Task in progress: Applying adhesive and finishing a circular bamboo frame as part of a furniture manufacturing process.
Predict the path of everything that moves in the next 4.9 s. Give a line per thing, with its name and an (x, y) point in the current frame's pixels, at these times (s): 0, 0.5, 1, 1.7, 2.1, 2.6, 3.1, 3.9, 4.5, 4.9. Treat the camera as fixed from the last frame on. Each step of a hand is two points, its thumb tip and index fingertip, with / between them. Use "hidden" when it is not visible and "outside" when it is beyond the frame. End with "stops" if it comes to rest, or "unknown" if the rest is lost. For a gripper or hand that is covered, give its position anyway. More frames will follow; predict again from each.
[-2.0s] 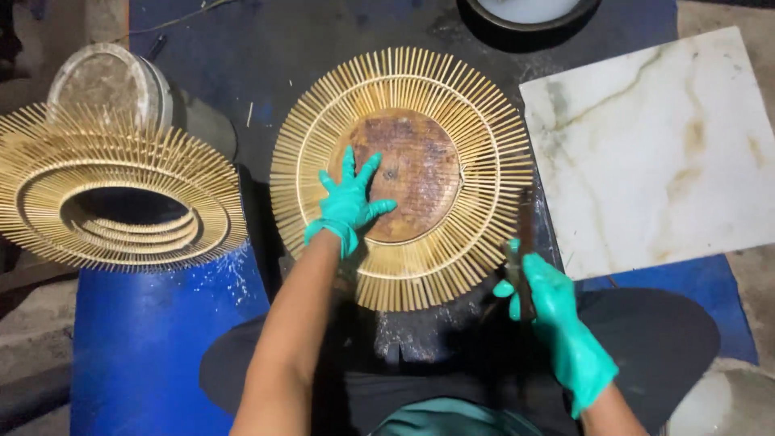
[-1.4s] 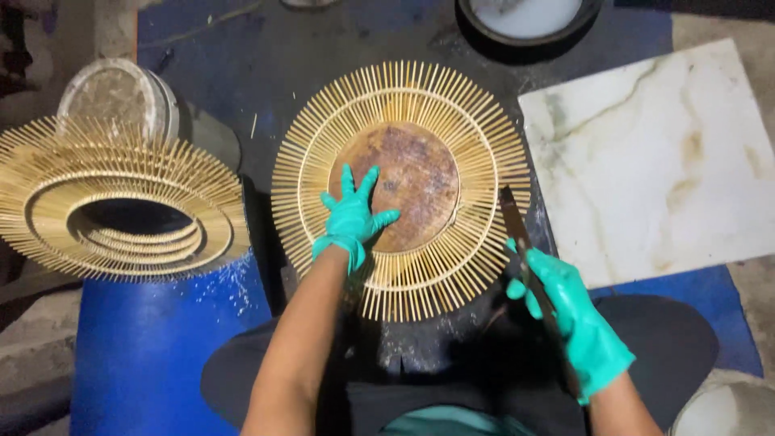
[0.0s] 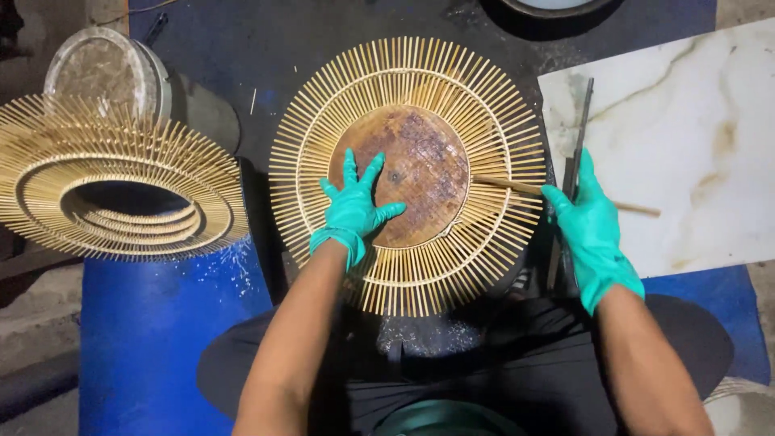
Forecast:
round bamboo spoke frame with wooden center disc: (398, 177) (394, 174) (395, 177) (398, 175) (396, 160) (397, 158) (396, 161) (393, 156) (397, 144) (395, 157)
long dark knife: (570, 179) (531, 277) (543, 279) (636, 148) (571, 115) (574, 132) (611, 142) (553, 265) (567, 269) (582, 256)
thin flat bamboo stick: (566, 195) (519, 280) (523, 277) (589, 165) (570, 145) (572, 164) (578, 171) (484, 244) (489, 231) (503, 229)
left hand: (403, 210)/(380, 156) (400, 206)/(377, 151) (395, 211)/(377, 153) (390, 211)/(372, 168) (399, 203)/(368, 155) (397, 199)/(371, 149) (385, 198)/(374, 144) (399, 191)/(374, 129) (412, 182)/(369, 131) (410, 189)/(371, 136)
right hand: (546, 194)/(586, 149) (532, 262)/(515, 261) (539, 261)/(523, 275) (584, 175)/(634, 122) (542, 148)/(573, 105) (548, 164)/(573, 136) (575, 172)/(598, 155) (491, 242)/(486, 229) (493, 232)/(487, 223) (509, 227)/(507, 222)

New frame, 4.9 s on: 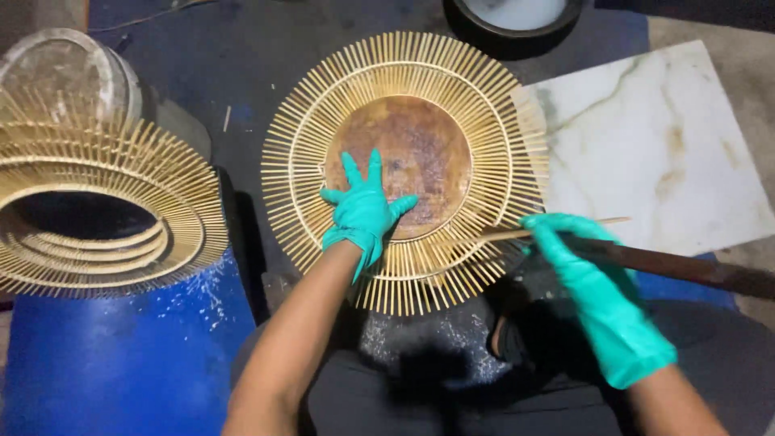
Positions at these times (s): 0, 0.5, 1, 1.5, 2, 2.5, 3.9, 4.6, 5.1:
round bamboo spoke frame with wooden center disc: (398, 167) (401, 171) (406, 166) (403, 155) (398, 149) (398, 150) (408, 156) (401, 164) (408, 168)
long dark knife: (618, 254) (641, 206) (587, 169) (640, 174) (578, 198) (592, 198) (590, 169) (608, 230) (626, 228)
thin flat bamboo stick: (527, 233) (546, 208) (575, 192) (593, 193) (555, 219) (568, 219) (580, 191) (537, 220) (556, 213)
left hand: (415, 200)/(372, 147) (404, 208)/(378, 152) (406, 208)/(390, 149) (408, 201)/(386, 144) (426, 198)/(377, 148) (425, 197)/(376, 147) (409, 206)/(387, 149) (404, 205)/(383, 147) (399, 215)/(389, 156)
right hand: (534, 229)/(529, 225) (568, 193)/(571, 189) (558, 185)/(575, 190) (580, 198)/(587, 200) (543, 210)/(560, 218) (556, 210)/(569, 215) (559, 186)/(579, 190) (533, 214)/(529, 208) (559, 214)/(558, 201)

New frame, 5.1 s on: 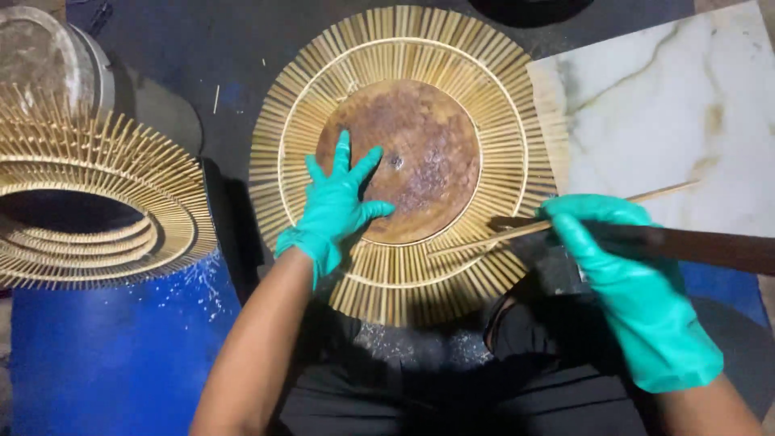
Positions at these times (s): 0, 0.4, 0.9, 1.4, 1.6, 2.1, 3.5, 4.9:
long dark knife: (642, 240) (633, 144) (610, 159) (664, 235) (636, 236) (625, 246) (622, 178) (593, 292)
thin flat bamboo stick: (561, 219) (617, 171) (602, 185) (577, 217) (566, 210) (552, 228) (585, 199) (580, 288)
left hand: (389, 213)/(375, 148) (398, 206)/(367, 144) (393, 208)/(374, 143) (392, 210)/(368, 146) (391, 209)/(367, 144) (386, 212)/(367, 151) (386, 214)/(364, 151) (370, 217)/(363, 156)
right hand: (564, 221)/(563, 205) (587, 164)/(606, 166) (576, 181)/(599, 186) (574, 215)/(565, 206) (556, 218)/(553, 206) (547, 223)/(538, 216) (601, 189)/(602, 170) (575, 250)/(559, 276)

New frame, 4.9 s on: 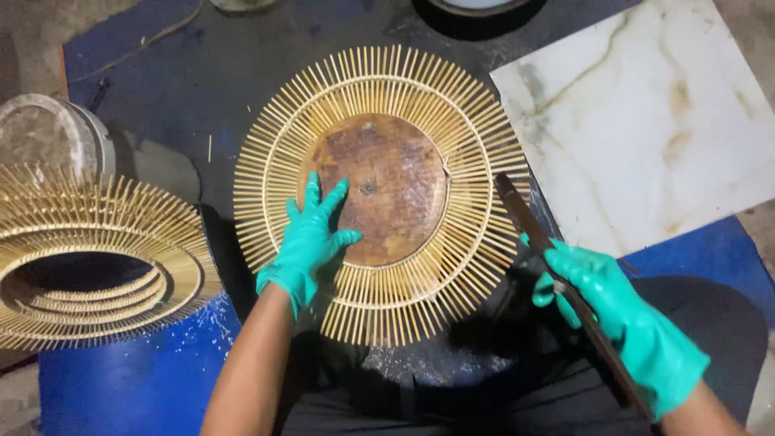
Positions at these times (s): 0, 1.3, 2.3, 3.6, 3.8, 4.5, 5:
long dark knife: (569, 288) (542, 258) (551, 146) (554, 131) (542, 139) (545, 142) (596, 219)
thin flat bamboo stick: (557, 286) (532, 274) (544, 171) (558, 157) (549, 165) (555, 168) (525, 207)
left hand: (357, 238)/(345, 182) (361, 231)/(344, 185) (369, 230)/(337, 178) (373, 228)/(340, 175) stops
right hand: (547, 249)/(537, 276) (537, 255)/(525, 275) (523, 177)/(564, 120) (530, 167)/(557, 128) (523, 171)/(544, 136) (526, 174)/(550, 142) (530, 212)/(528, 192)

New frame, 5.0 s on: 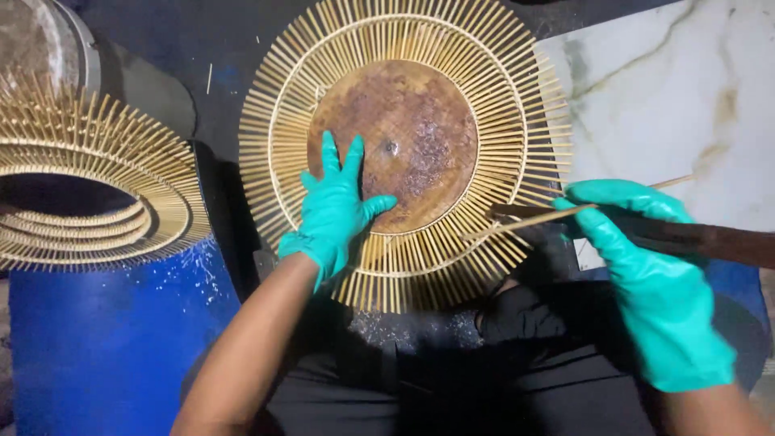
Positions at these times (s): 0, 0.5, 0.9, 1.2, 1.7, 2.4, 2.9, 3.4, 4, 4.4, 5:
long dark knife: (666, 236) (663, 275) (642, 268) (646, 265) (617, 151) (686, 223) (661, 254) (644, 259) (605, 147) (596, 158) (595, 145)
thin flat bamboo stick: (579, 208) (582, 234) (560, 227) (560, 238) (599, 176) (609, 203) (575, 230) (549, 240) (592, 171) (589, 177) (590, 163)
left hand: (394, 203)/(356, 136) (389, 203)/(358, 134) (385, 205)/(358, 136) (375, 208)/(364, 147) (388, 206)/(360, 146) (390, 202)/(362, 139) (384, 204)/(360, 139) (374, 200)/(359, 139) (388, 207)/(354, 143) (385, 207)/(355, 140) (393, 205)/(359, 141)
right hand: (585, 215)/(586, 192) (565, 235)/(564, 220) (561, 237)/(549, 220) (566, 251)/(554, 235) (575, 171)/(589, 175) (611, 199)/(606, 187) (573, 234)/(568, 223) (557, 254)/(544, 237) (567, 164)/(582, 169) (559, 175)/(577, 179) (566, 159)/(583, 159)

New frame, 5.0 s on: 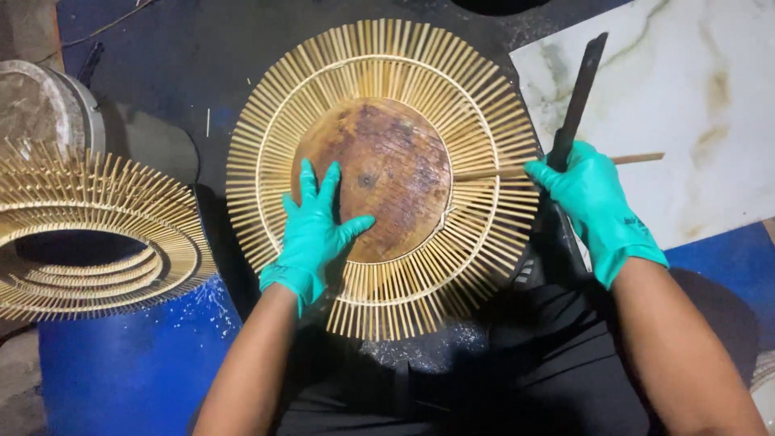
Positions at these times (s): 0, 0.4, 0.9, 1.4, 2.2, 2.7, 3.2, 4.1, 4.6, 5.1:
round bamboo spoke frame with wooden center disc: (371, 180) (368, 181) (368, 182) (368, 182) (360, 174) (379, 192) (384, 193) (375, 192) (369, 184) (377, 183)
long dark knife: (561, 150) (562, 157) (568, 153) (565, 153) (525, 342) (543, 312) (547, 291) (531, 301) (659, 174) (596, 180)
thin flat bamboo stick: (558, 167) (559, 178) (560, 178) (559, 174) (509, 303) (531, 310) (540, 300) (521, 280) (624, 199) (593, 203)
left hand: (371, 224)/(334, 166) (369, 225)/(333, 165) (363, 226)/(335, 167) (366, 226)/(341, 166) (373, 211)/(322, 164) (368, 229)/(343, 175) (365, 233)/(354, 177) (385, 239)/(348, 181) (367, 234)/(327, 196) (377, 237)/(329, 185)
right hand: (535, 166)/(552, 164) (531, 177)/(551, 178) (532, 175)/(551, 179) (533, 172)/(554, 175) (508, 313)/(498, 296) (536, 310)/(518, 317) (551, 300)/(529, 278) (540, 291)/(515, 280) (601, 198)/(632, 171) (560, 196)/(588, 185)

